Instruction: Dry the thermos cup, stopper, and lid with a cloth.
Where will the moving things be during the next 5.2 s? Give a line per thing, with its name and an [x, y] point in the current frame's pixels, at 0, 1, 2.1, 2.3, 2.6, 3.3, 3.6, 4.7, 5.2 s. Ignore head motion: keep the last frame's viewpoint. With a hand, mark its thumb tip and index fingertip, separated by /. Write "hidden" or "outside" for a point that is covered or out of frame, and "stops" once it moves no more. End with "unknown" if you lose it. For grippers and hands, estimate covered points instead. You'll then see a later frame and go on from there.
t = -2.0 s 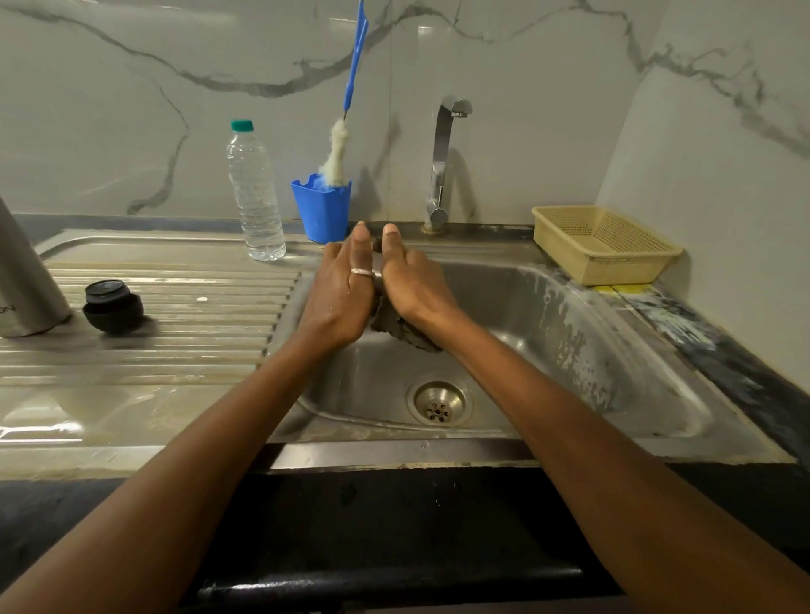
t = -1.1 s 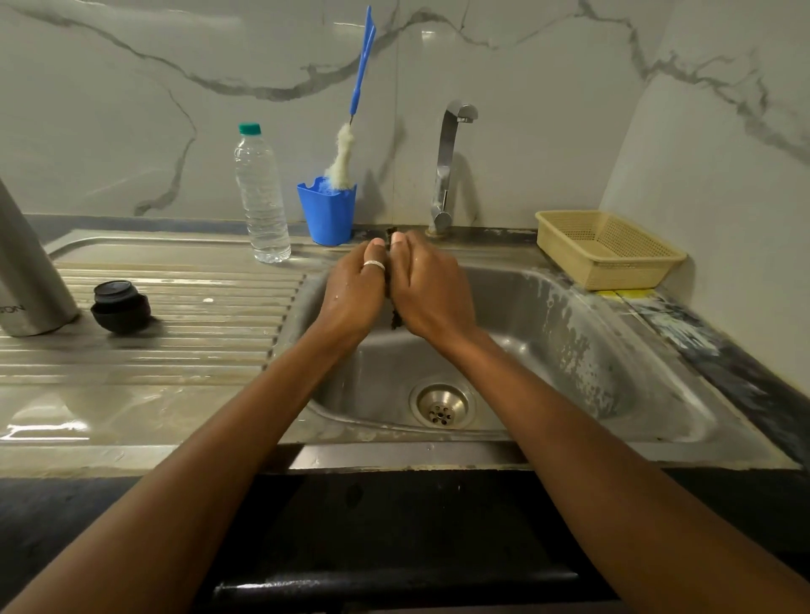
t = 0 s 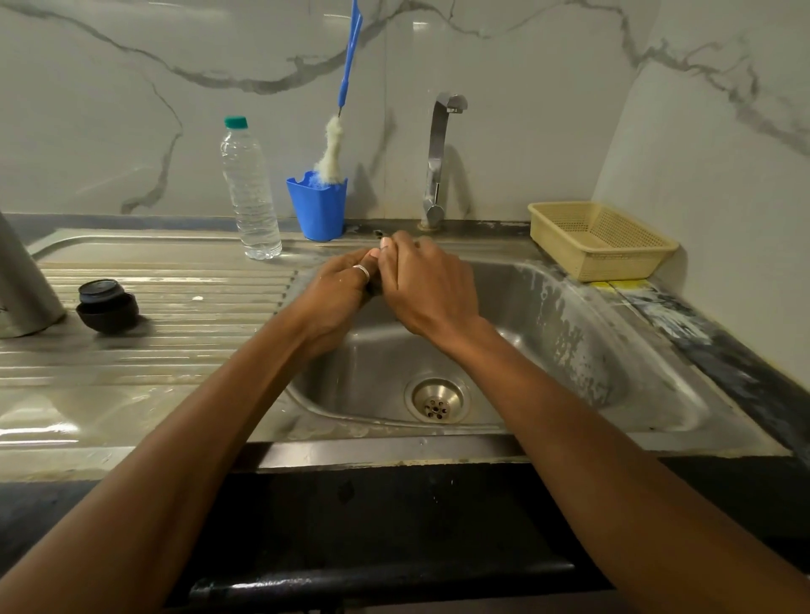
small steel thermos cup: [375, 272] [358, 271] [351, 273] [368, 273] [344, 281] [362, 283] [373, 273] [370, 277] [382, 245]
dark olive cloth: [380, 238] [391, 322] [387, 337] [400, 337] [387, 333] [358, 324] [401, 339] hidden [413, 301]
left hand: [378, 255]/[404, 270] [326, 208]/[379, 261] [329, 219]/[364, 252] [348, 219]/[375, 269] [323, 213]/[363, 267] [346, 213]/[366, 277] [355, 212]/[383, 278] [348, 203]/[371, 267] [385, 249]/[379, 266]
right hand: [385, 239]/[393, 257] [361, 233]/[357, 277] [324, 308]/[345, 265] [348, 315]/[361, 283] [360, 295]/[353, 244] [352, 318]/[370, 271] [356, 324]/[374, 294] [371, 310]/[379, 266] [392, 273]/[378, 268]

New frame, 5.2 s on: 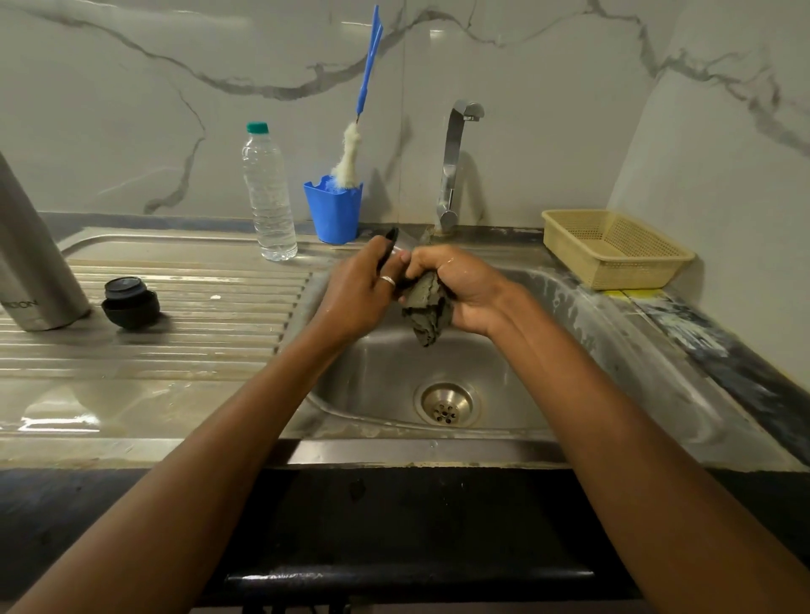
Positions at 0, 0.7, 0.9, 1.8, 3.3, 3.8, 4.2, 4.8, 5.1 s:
small steel thermos cup: [397, 249] [362, 254] [359, 253] [362, 280] [358, 255] [360, 264] [358, 272] [365, 276] [362, 296]
dark olive cloth: [427, 305] [437, 252] [374, 268] [374, 299] [373, 288] [372, 288] [374, 301] [397, 317] [381, 315]
left hand: [400, 253]/[394, 270] [390, 281]/[346, 230] [388, 295]/[364, 245] [378, 324]/[388, 276] [338, 221]/[364, 246] [350, 228]/[361, 253] [357, 233]/[360, 265] [369, 234]/[369, 275] [365, 238]/[363, 292]
right hand: [406, 277]/[393, 272] [419, 227]/[422, 230] [376, 269]/[368, 257] [381, 304]/[366, 293] [349, 289]/[347, 261] [356, 293]/[348, 269] [359, 308]/[348, 274] [366, 315]/[360, 286] [393, 320]/[375, 319]

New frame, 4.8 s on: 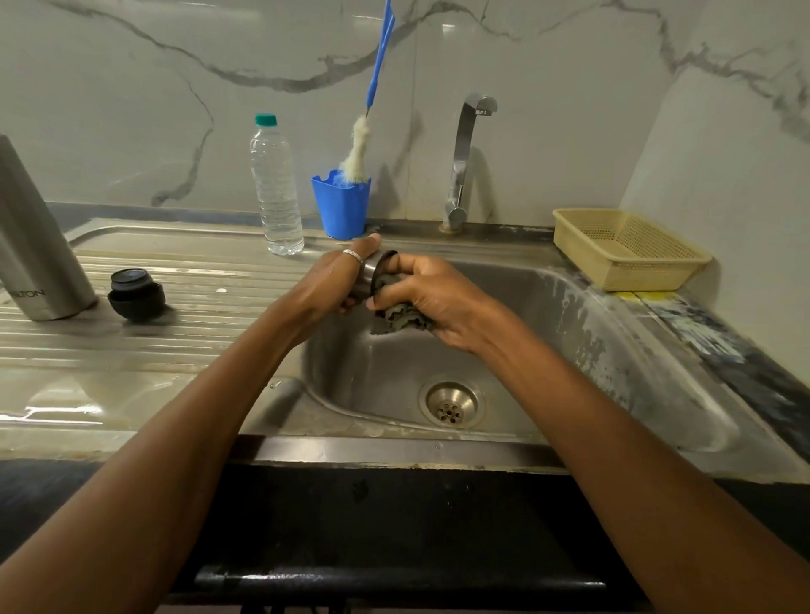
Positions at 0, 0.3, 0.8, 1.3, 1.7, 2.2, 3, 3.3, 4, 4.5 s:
small steel thermos cup: [372, 272] [368, 292] [370, 282] [372, 266] [363, 252] [364, 247] [232, 266] [230, 280] [222, 286] [222, 286]
dark olive cloth: [404, 314] [388, 312] [390, 304] [397, 293] [437, 263] [432, 259] [382, 285] [383, 289] [403, 263] [383, 271]
left hand: [377, 229]/[376, 271] [372, 233]/[370, 288] [365, 221]/[363, 279] [375, 229]/[389, 264] [381, 252]/[363, 241] [376, 271]/[363, 228] [253, 276]/[221, 261] [248, 287]/[214, 277] [371, 243]/[367, 230] [381, 235]/[378, 227]
right hand: [372, 312]/[366, 282] [399, 317]/[381, 316] [398, 310]/[379, 306] [382, 271]/[371, 270] [442, 245]/[428, 240] [443, 249]/[421, 239] [362, 254]/[360, 261] [362, 255]/[357, 264] [401, 225]/[370, 234] [395, 245]/[403, 233]

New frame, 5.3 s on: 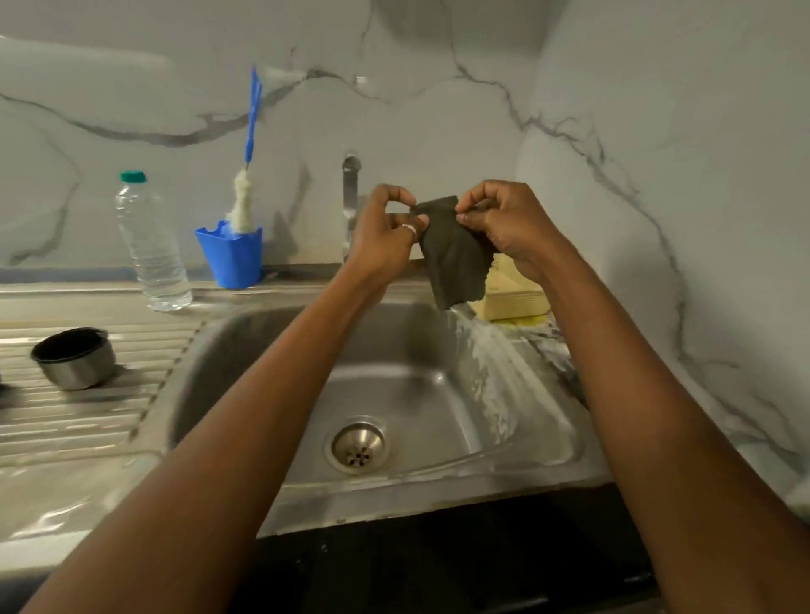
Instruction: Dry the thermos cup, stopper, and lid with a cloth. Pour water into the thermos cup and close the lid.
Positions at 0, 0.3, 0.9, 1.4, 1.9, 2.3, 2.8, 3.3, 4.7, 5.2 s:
dark olive cloth: [453, 251] [505, 239] [499, 280] stops
clear plastic water bottle: [152, 246] [152, 246] [152, 246] [152, 246] [152, 246] [152, 246] [149, 250] [195, 239] [257, 320] [257, 316]
teal bottle cap: [133, 177] [133, 177] [133, 177] [133, 177] [133, 177] [133, 177] [133, 175] [154, 142] [234, 222] [232, 218]
left hand: [421, 221]/[414, 206] [488, 223]/[487, 204] [481, 252]/[483, 241] [449, 246]/[442, 227] [215, 258]/[215, 240] [88, 192]/[83, 177] [138, 182]/[134, 172] [159, 134]/[170, 143] [232, 224]/[242, 216] [241, 217]/[244, 213]
right hand: [461, 217]/[458, 211] [510, 210]/[493, 203] [501, 251]/[488, 251] [471, 235]/[473, 241] [227, 249]/[222, 261] [127, 226]/[159, 219] [106, 237]/[164, 217] [140, 206]/[189, 183] [204, 294]/[246, 274] [208, 292]/[250, 271]

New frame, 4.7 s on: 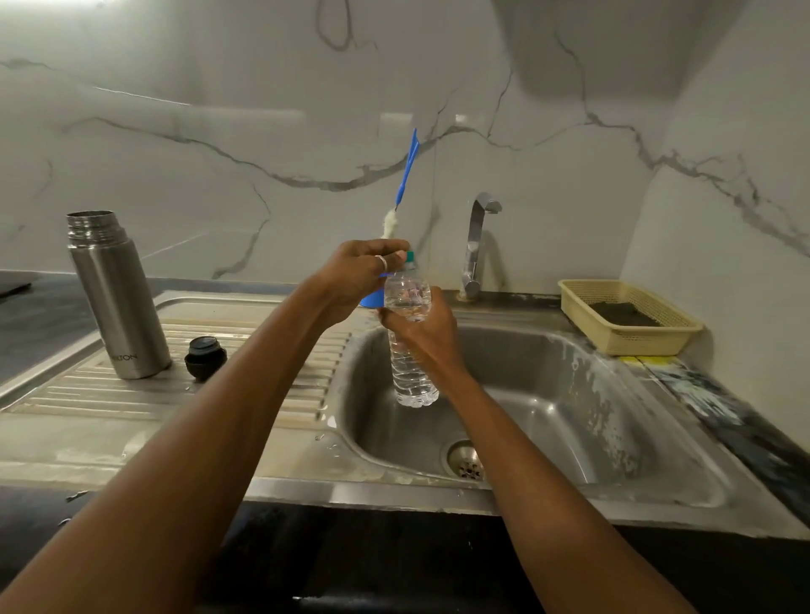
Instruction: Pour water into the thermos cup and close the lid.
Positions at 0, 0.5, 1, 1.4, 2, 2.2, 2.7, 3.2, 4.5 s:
clear plastic water bottle: [410, 335] [408, 332] [414, 332] [408, 338] [407, 340] [404, 341] [388, 327] [350, 310] [410, 262]
teal bottle cap: [408, 256] [405, 253] [351, 251] [339, 283] [323, 324] [319, 336] stops
steel thermos flask: [118, 296] [118, 296] [118, 296] [118, 296] [118, 296] [118, 296] [118, 296] [116, 296] [243, 200]
left hand: [403, 257]/[410, 251] [410, 251]/[409, 248] [365, 254]/[358, 246] [337, 302]/[322, 295] [316, 331]/[314, 322] [316, 323]/[314, 316] [300, 287]/[296, 280] [174, 258]/[116, 248] [265, 196]/[202, 167]
right hand: [377, 311]/[403, 297] [377, 310]/[406, 295] [383, 310]/[413, 294] [373, 316]/[401, 300] [373, 319]/[398, 303] [370, 319]/[396, 304] [350, 304]/[380, 286] [302, 280]/[341, 258] [358, 224]/[403, 203]

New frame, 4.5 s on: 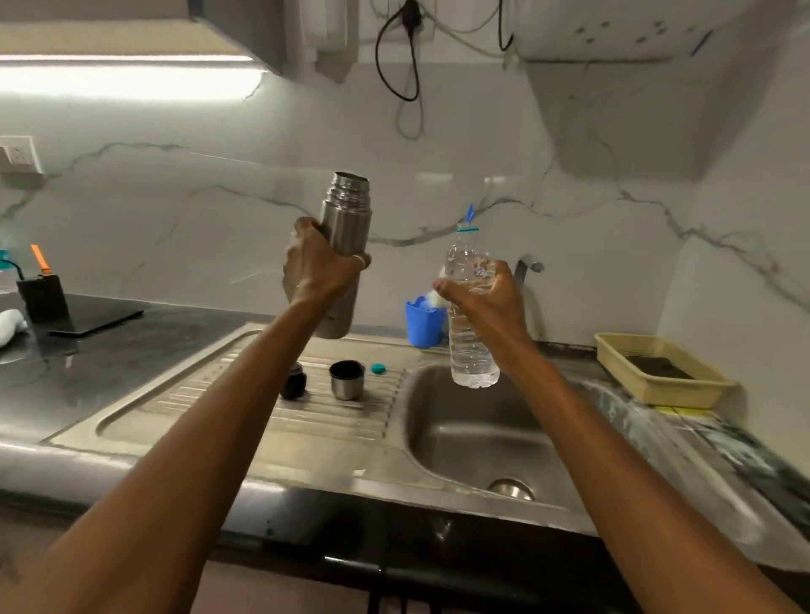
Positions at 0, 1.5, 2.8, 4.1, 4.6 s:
clear plastic water bottle: [471, 310] [577, 337] [571, 315] [564, 309] [565, 305]
steel thermos flask: [340, 256] [470, 377] [476, 392] stops
left hand: [366, 255]/[323, 234] [485, 398]/[469, 356] [496, 405]/[476, 370] stops
right hand: [438, 280]/[469, 264] [565, 362]/[538, 322] [554, 330]/[528, 314] [551, 327]/[523, 306] [551, 324]/[525, 302]

